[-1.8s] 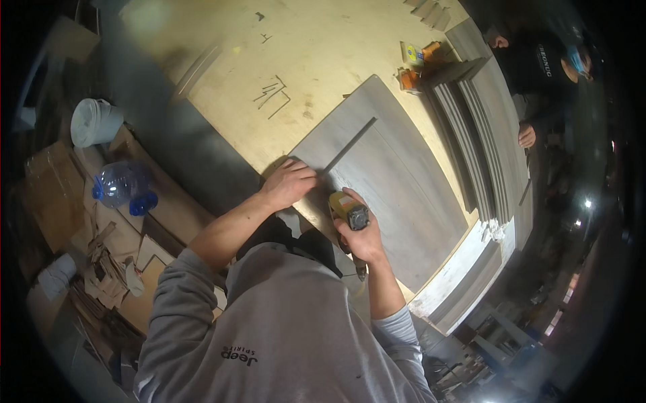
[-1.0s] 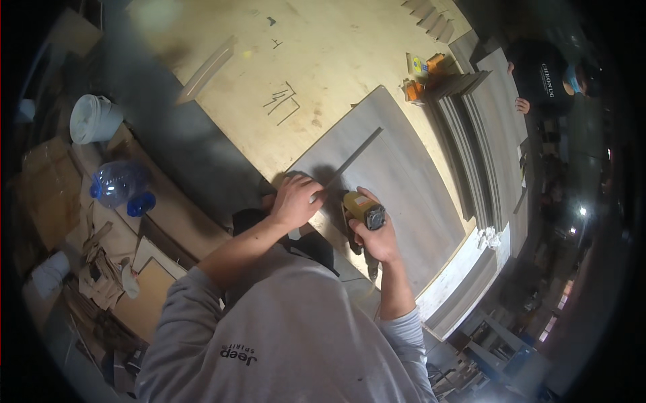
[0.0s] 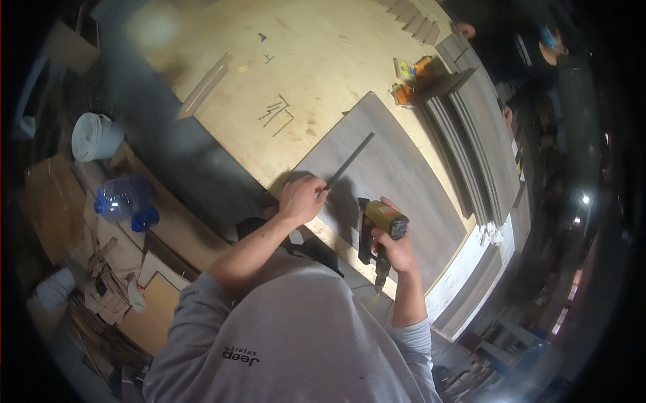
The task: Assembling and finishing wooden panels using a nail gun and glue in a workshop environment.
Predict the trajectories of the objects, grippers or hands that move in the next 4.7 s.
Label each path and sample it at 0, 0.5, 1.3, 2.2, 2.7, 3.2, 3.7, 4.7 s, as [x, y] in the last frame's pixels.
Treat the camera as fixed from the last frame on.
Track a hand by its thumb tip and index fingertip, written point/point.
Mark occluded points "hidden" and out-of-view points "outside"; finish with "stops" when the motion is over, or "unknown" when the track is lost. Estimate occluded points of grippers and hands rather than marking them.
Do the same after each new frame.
yellow pneumatic nail gun: [382, 224] [400, 227] [393, 160] [402, 159] [401, 158] [418, 224] [445, 269] [459, 248]
left hand: [324, 192]/[321, 188] [362, 154]/[358, 148] [360, 158]/[357, 154] [361, 157]/[358, 152] [359, 156]/[356, 152] [331, 204]/[344, 183] [289, 200]/[303, 184] [299, 194]/[309, 179]
right hand: [374, 234]/[381, 201] [399, 231]/[407, 208] [388, 157]/[391, 142] [397, 154]/[399, 140] [395, 154]/[397, 139] [413, 226]/[420, 206] [444, 270]/[448, 259] [459, 248]/[459, 234]

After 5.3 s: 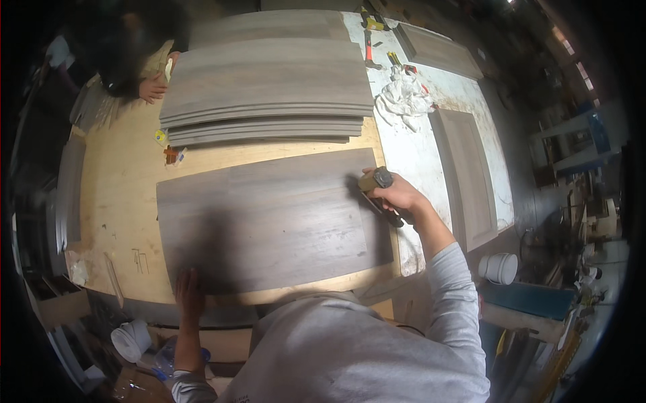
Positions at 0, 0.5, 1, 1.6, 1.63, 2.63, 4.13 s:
yellow pneumatic nail gun: [378, 187] [375, 188] [378, 183] [376, 186] [376, 186] [363, 263] [200, 254]
left hand: [201, 286]/[193, 271] [200, 288]/[192, 271] [199, 287]/[192, 271] [200, 286]/[193, 271] [200, 286]/[193, 271] [207, 282]/[200, 268] [200, 252]/[200, 250]
right hand: [373, 195]/[366, 173] [372, 197]/[362, 176] [372, 191]/[365, 171] [370, 192]/[364, 172] [369, 192]/[363, 171] [358, 269]/[364, 240] [189, 261]/[194, 231]

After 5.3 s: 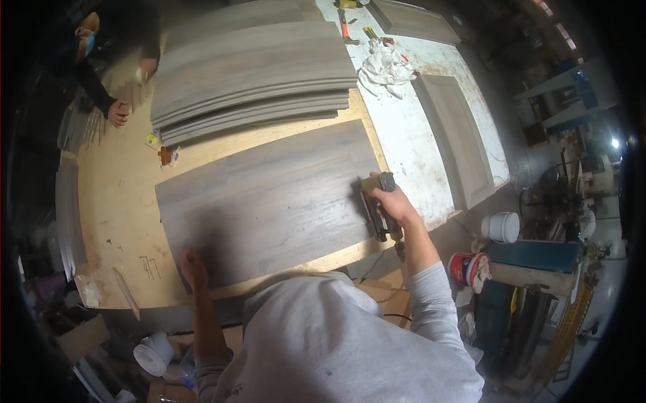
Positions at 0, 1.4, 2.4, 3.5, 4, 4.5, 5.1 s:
yellow pneumatic nail gun: [378, 196] [287, 209] [318, 264] [388, 208] [400, 196] stops
grey-brown framed wooden door panel: [283, 224] [283, 224] [283, 224] [283, 224] [274, 224] [255, 199] [250, 195]
left hand: [197, 250]/[194, 252] [266, 217]/[259, 206] [283, 260]/[273, 227] [234, 275]/[218, 257] [213, 277]/[200, 265] [142, 223]/[144, 225] [139, 227]/[155, 223]
right hand: [372, 194]/[371, 176] [275, 220]/[276, 196] [307, 279]/[308, 248] [382, 214]/[394, 184] [361, 213]/[366, 197] [383, 158]/[385, 155] [387, 147]/[384, 146]

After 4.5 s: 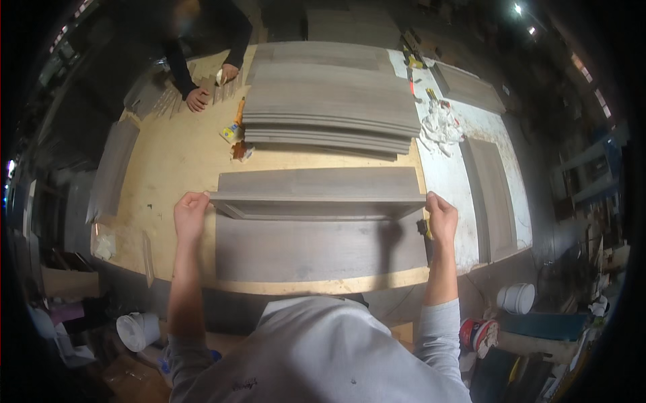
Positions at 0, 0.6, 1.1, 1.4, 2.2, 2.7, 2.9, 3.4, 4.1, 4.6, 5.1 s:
grey-brown framed wooden door panel: [319, 207] [310, 204] [322, 243] [374, 277] [497, 212] [494, 198] [489, 194] [489, 194] [489, 194] hidden hidden
left hand: [205, 195]/[205, 198] [201, 197]/[214, 201] [233, 216]/[228, 214] [275, 210]/[294, 219] [481, 208]/[481, 213] [461, 212]/[457, 221] [443, 214]/[440, 224] [406, 241]/[408, 247] [293, 288]/[303, 291] [310, 344]/[311, 340] [230, 368]/[230, 370]
right hand: [430, 195]/[431, 196] [434, 189]/[430, 189] [413, 251]/[415, 246] [442, 311]/[442, 301] [512, 268]/[508, 263] [515, 248]/[511, 246] [513, 256]/[515, 264] [493, 248]/[501, 253] [372, 244]/[379, 225] [284, 307]/[270, 298] [296, 293]/[297, 284]

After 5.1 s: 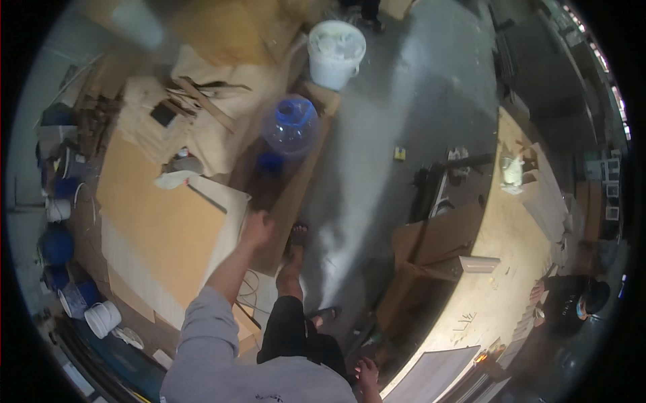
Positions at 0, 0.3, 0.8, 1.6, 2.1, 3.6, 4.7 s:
small blue drinking bottle: [270, 163] [270, 163] [273, 174] [282, 291] [365, 382] outside hidden
left hand: [270, 222]/[264, 213] [265, 172]/[260, 157] [262, 190]/[257, 182] [270, 314]/[264, 303] outside/[367, 391] outside unknown
right hand: [358, 360]/[362, 356] [351, 356]/[351, 354] [340, 358]/[340, 357] [331, 343]/[342, 332] [341, 384]/[372, 353] [379, 398]/[441, 385] unknown

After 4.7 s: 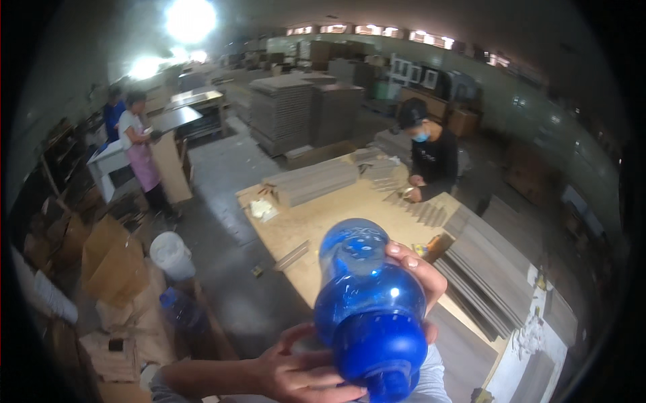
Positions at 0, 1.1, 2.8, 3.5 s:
small blue drinking bottle: [369, 307] [456, 314] [452, 358] [423, 400]
left hand: [341, 391]/[356, 383] outside/[354, 398] [337, 395]/outside outside
right hand: [420, 346]/[405, 260] [489, 396]/[529, 279] unknown

